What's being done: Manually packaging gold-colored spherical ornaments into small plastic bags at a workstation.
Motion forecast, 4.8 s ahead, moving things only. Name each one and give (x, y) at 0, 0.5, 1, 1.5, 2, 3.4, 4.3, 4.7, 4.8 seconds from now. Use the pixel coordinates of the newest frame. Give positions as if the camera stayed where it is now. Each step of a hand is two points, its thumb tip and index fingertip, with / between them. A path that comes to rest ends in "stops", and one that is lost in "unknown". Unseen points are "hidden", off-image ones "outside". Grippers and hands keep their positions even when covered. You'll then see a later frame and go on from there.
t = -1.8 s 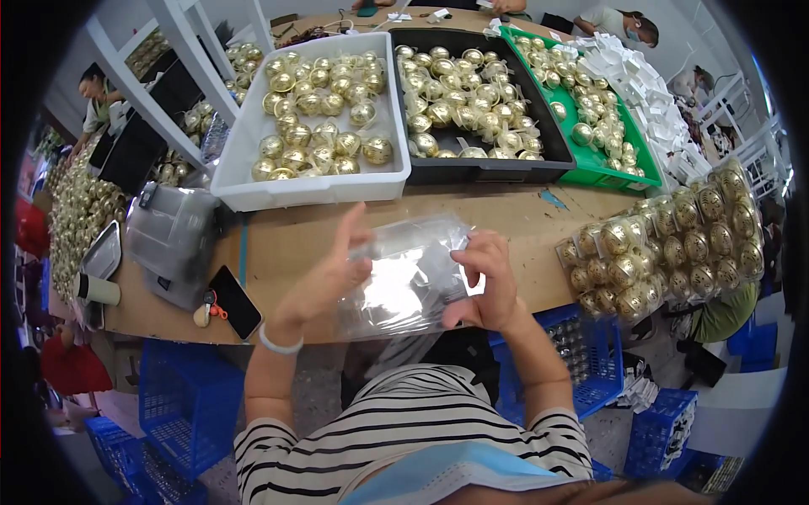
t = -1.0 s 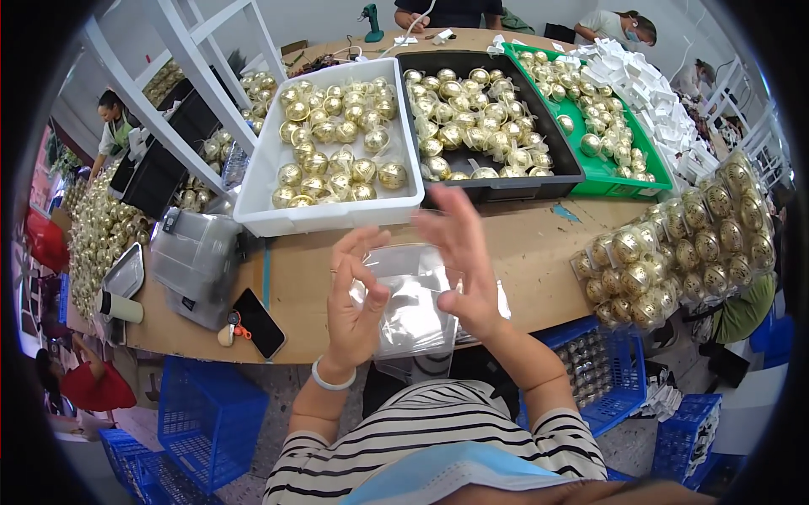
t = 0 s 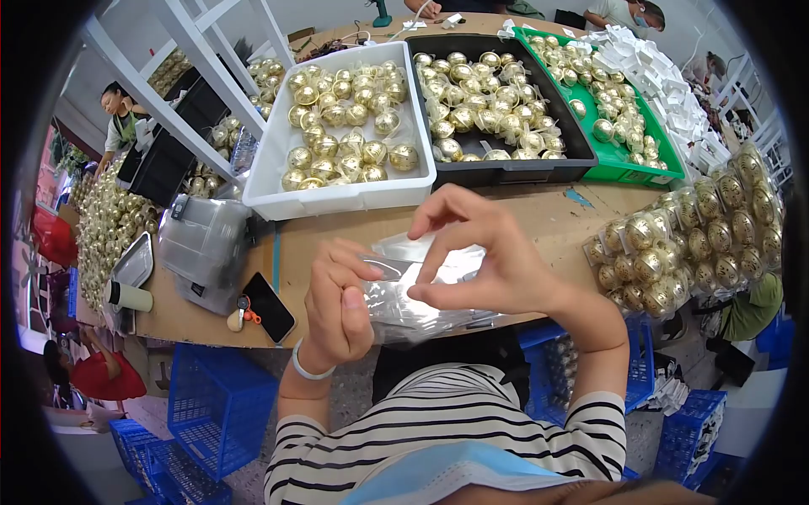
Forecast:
clear plastic package: (398, 293) (382, 294) (349, 255) (387, 287) (384, 306) (430, 282) (428, 272) stops
gold ball ornament: hidden hidden hidden hidden hidden (546, 227) (393, 272) stops
left hand: (353, 284)/(358, 277) (436, 352)/(367, 347) (409, 307)/(367, 339) (429, 342)/(381, 349) (421, 362)/(372, 328) (408, 362)/(383, 320) (421, 324)/(429, 279) stops
right hand: (423, 294)/(419, 275) (419, 312)/(415, 288) (428, 286)/(426, 281) (421, 298)/(389, 275) (415, 364)/(376, 300) (526, 240)/(544, 205) (422, 280)/(410, 256) (434, 145)/(440, 137) (379, 158)/(397, 131)

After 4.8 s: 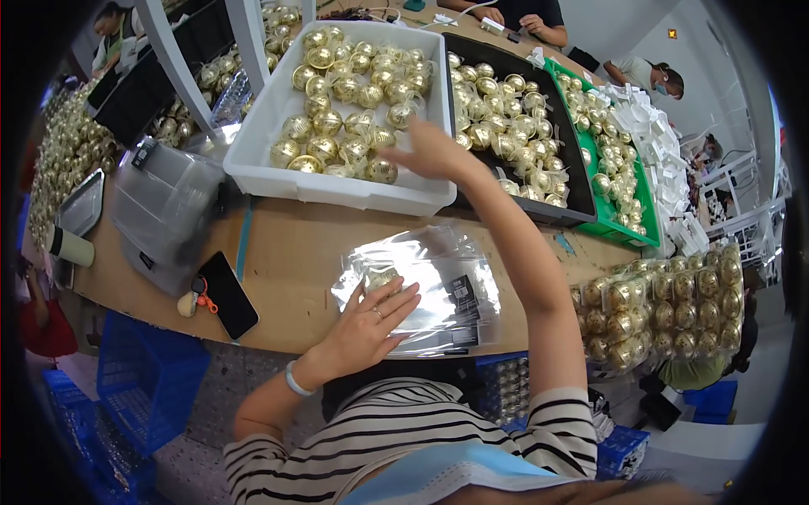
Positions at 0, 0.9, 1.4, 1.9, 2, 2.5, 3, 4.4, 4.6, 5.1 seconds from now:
gold ball ornament: (383, 139) (425, 310) (387, 306) (385, 305) (382, 305) hidden hidden (377, 307) (378, 300) hidden
gold ball ornament: hidden (508, 187) (508, 187) (508, 187) (508, 187) (510, 179) (522, 238) (410, 275) (411, 276) (418, 271)
gold ball ornament: hidden hidden hidden hidden hidden hidden (538, 196) (538, 196) (538, 196) (528, 182)
left hand: (399, 337)/(419, 299) (392, 334)/(402, 290) (396, 338)/(417, 302) (397, 337)/(417, 300) (396, 336)/(413, 299) (400, 335)/(413, 299) (400, 334)/(413, 296) (391, 335)/(426, 304) stops
right hand: (390, 152)/(413, 128) (433, 331)/(428, 293) (404, 322)/(392, 284) (419, 296)/(402, 261) (445, 311)/(419, 273) (493, 181)/(499, 171) (502, 256)/(524, 215) (416, 297)/(418, 259) (431, 307)/(427, 257) (508, 191)/(522, 184)

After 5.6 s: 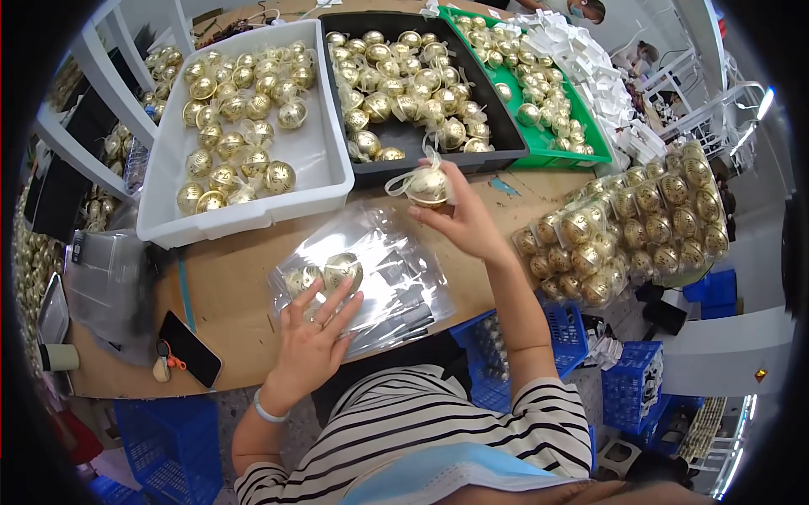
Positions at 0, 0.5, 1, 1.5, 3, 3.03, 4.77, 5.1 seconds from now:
gold ball ornament: (301, 280) (299, 282) (297, 280) (296, 281) (302, 297) (303, 295) (307, 279) (306, 278)
gold ball ornament: (427, 186) (393, 271) (379, 258) (389, 286) (355, 315) (357, 313) (359, 301) (358, 307)
gold ball ornament: (503, 92) (503, 92) (503, 92) (503, 92) (499, 102) (501, 104) (376, 256) (374, 255)
left hand: (348, 336)/(360, 298) (348, 338)/(352, 289) (347, 336)/(351, 287) (348, 335)/(352, 285) (363, 343)/(369, 314) (362, 342)/(369, 313) (365, 323)/(383, 282) (365, 325)/(381, 283)
right hand: (414, 211)/(421, 163) (415, 264)/(417, 235) (389, 285)/(384, 243) (411, 299)/(381, 273) (486, 105)/(490, 90) (489, 108)/(492, 92) (392, 267)/(395, 233) (443, 104)/(453, 78)

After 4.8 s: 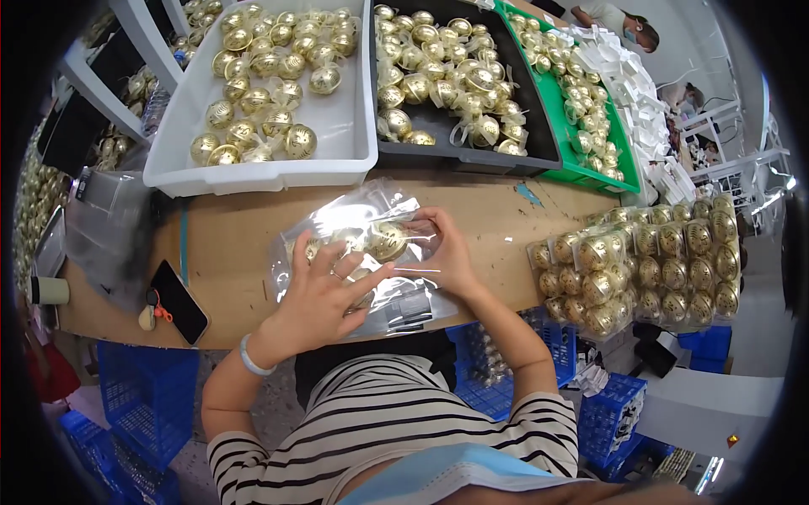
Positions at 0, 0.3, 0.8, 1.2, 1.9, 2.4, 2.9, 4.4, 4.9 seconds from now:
clear plastic package: (360, 263) (360, 259) (357, 260) (359, 258) (367, 266) (352, 257) (352, 292) (369, 323) (373, 346)
gold ball ornament: (346, 245) (345, 244) (344, 243) (346, 241) (345, 246) (321, 241) hidden hidden hidden
gold ball ornament: (386, 240) (387, 243) (384, 242) (390, 243) (388, 242) (367, 224) hidden hidden hidden
gold ball ornament: (480, 78) (480, 78) (483, 123) (478, 197) (415, 261) (386, 262) (382, 281) (390, 315) hidden
left hand: (362, 308)/(388, 269) (362, 310)/(385, 270) (362, 308)/(385, 269) (361, 308)/(385, 268) (361, 308)/(386, 260) (365, 306)/(364, 250) (349, 320)/(306, 243) (329, 320)/(271, 281) (347, 335)/(313, 333)
right hand: (399, 255)/(409, 220) (482, 97)/(496, 73) (507, 120)/(494, 98) (467, 218)/(482, 179) (422, 286)/(420, 245) (431, 275)/(427, 240) (396, 317)/(389, 286) (418, 317)/(414, 278) (399, 364)/(398, 328)

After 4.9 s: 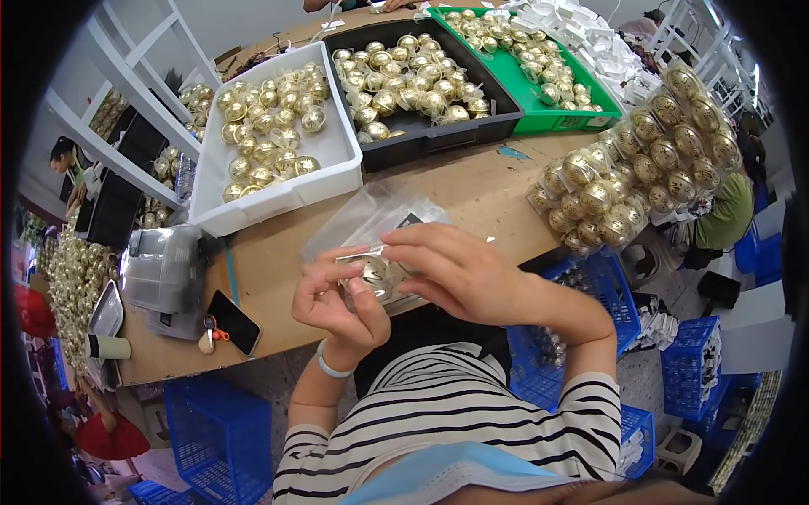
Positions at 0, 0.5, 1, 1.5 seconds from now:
clear plastic package: (377, 275) (412, 300) (407, 278) (390, 222)
left hand: (359, 278)/(321, 262) (386, 296)/(380, 282) (378, 278)/(368, 260) (415, 275)/(397, 299)
right hand: (406, 293)/(391, 253) (441, 296)/(446, 276) (433, 281)/(438, 260) (445, 245)/(447, 234)

